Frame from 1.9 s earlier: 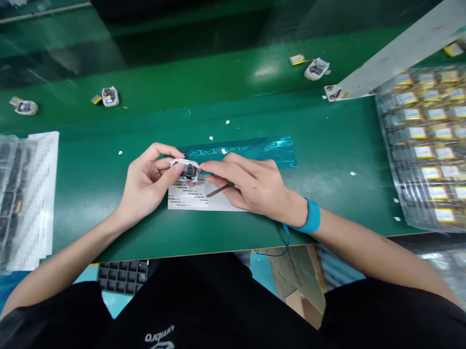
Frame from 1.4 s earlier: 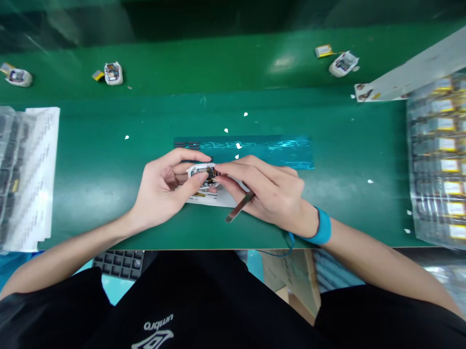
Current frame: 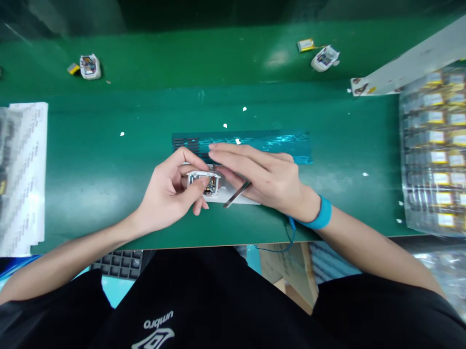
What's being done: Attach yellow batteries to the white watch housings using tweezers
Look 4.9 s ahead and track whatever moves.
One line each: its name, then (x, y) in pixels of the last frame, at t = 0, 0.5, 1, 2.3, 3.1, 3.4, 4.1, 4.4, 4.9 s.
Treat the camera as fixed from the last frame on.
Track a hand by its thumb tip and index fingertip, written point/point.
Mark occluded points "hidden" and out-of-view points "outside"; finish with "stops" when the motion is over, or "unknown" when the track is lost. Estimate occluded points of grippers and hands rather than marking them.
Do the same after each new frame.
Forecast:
white watch housing with yellow battery: (204, 183) (204, 181) (204, 185) (200, 177) (213, 183) (215, 185) (212, 186) (189, 151) (198, 165)
metal tweezers: (238, 193) (231, 207) (245, 203) (246, 159) (263, 145) (263, 146) (272, 151) (261, 136) (249, 145)
left hand: (218, 181)/(204, 174) (214, 180)/(201, 172) (213, 179)/(204, 179) (211, 173)/(194, 171) (217, 194)/(224, 176) (220, 196)/(221, 178) (219, 183)/(215, 180) (190, 149)/(196, 140) (200, 164)/(207, 162)
right hand: (225, 166)/(209, 158) (222, 179)/(209, 169) (219, 181)/(204, 175) (224, 175)/(224, 180) (235, 156)/(229, 171) (231, 155)/(228, 171) (239, 157)/(230, 170) (233, 141)/(224, 152) (224, 152)/(216, 155)

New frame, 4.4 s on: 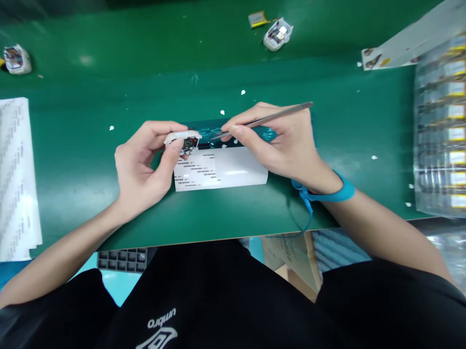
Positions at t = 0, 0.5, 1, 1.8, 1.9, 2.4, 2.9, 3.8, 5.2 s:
white watch housing with yellow battery: (183, 142) (195, 157) (178, 152) (177, 137) (177, 139) (181, 141) (181, 137) (180, 145) (184, 153)
metal tweezers: (262, 120) (249, 132) (266, 131) (241, 193) (240, 194) (238, 196) (246, 191) hidden (238, 213)
small black adhesive strip: hidden hidden (214, 115) (186, 153) (186, 156) (187, 159) (187, 154) hidden hidden
left hand: (184, 140)/(190, 130) (197, 157)/(205, 154) (177, 139)/(183, 149) (185, 144)/(160, 156) (188, 147)/(161, 159) (191, 148)/(165, 162) (196, 140)/(173, 148) (189, 146)/(166, 159) (189, 155)/(168, 166)
right hand: (231, 128)/(222, 142) (222, 141)/(213, 146) (235, 124)/(222, 122) (217, 178)/(203, 178) (213, 177)/(200, 178) (212, 181)/(200, 173) (217, 172)/(201, 168) unknown

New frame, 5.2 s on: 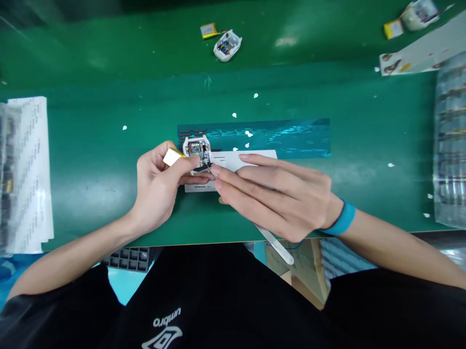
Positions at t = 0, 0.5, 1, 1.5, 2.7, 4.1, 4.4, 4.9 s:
white watch housing with yellow battery: (198, 154) (200, 155) (199, 153) (201, 151) (87, 35) stops
white watch housing with yellow battery: (227, 46) (227, 46) (227, 46) (227, 46) (227, 46) (227, 157) (220, 155) (220, 166)
metal tweezers: (251, 217) (256, 218) (255, 218) (256, 213) (270, 187) (275, 158) (258, 163) (271, 150)
left hand: (202, 156)/(181, 167) (203, 159)/(182, 170) (204, 158)/(180, 171) (211, 158)/(184, 167) (183, 51)/(177, 31) (248, 151)/(229, 149) (233, 148)/(234, 147) (232, 164)/(235, 163)
right hand: (226, 197)/(218, 189) (226, 195)/(215, 193) (222, 195)/(215, 196) (224, 190)/(216, 190) (237, 171)/(229, 162) (247, 156)/(242, 154) (242, 164)/(233, 160) (248, 157)/(237, 153)

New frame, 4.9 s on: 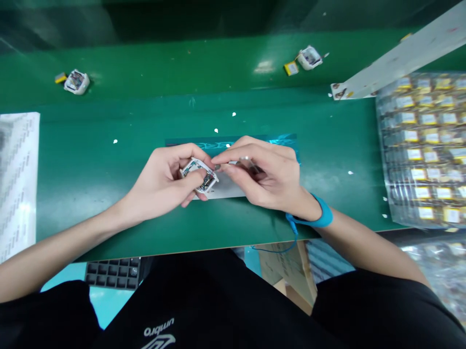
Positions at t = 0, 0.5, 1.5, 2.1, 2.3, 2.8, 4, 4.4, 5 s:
white watch housing with yellow battery: (199, 175) (200, 174) (205, 178) (198, 168) (204, 172) (205, 172) (204, 182) (204, 182) (204, 188)
metal tweezers: (240, 162) (246, 182) (228, 192) (243, 157) (230, 195) (221, 198) (237, 160) (237, 157) (259, 141)
left hand: (210, 174)/(212, 173) (210, 170)/(213, 168) (211, 171)/(205, 165) (205, 168)/(199, 162) (212, 169)/(201, 163) (213, 168)/(201, 172) (204, 181)/(203, 179) (204, 181)/(203, 179) (209, 192)/(215, 181)
right hand: (222, 168)/(213, 165) (227, 171)/(212, 173) (228, 174)/(215, 162) (220, 166)/(219, 167) (228, 171)/(213, 164) (231, 176)/(211, 162) (217, 172)/(227, 188) (222, 169)/(222, 183) (239, 141)/(228, 165)

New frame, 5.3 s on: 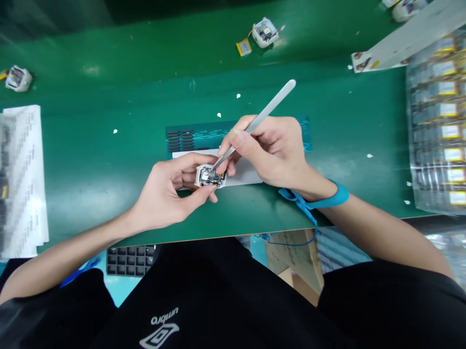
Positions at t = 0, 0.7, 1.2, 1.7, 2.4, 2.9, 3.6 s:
white watch housing with yellow battery: (210, 176) (210, 179) (170, 138) (188, 162) (145, 116) (176, 142) (179, 150)
metal tweezers: (253, 126) (249, 128) (245, 124) (239, 134) (269, 143) (235, 193) (232, 200)
small black adhesive strip: hidden hidden hidden hidden (198, 119) (180, 156) (181, 166)
left hand: (217, 189)/(223, 169) (215, 187)/(224, 174) (169, 133)/(181, 130) (186, 163)/(197, 158) (149, 125)/(164, 132) (181, 148)/(174, 152) (187, 153)/(176, 159)
right hand: (225, 136)/(226, 159) (220, 140)/(223, 161) (225, 127)/(210, 126) (222, 142)/(211, 147) (235, 136)/(223, 131) (214, 182)/(203, 181) (206, 184)/(198, 178)

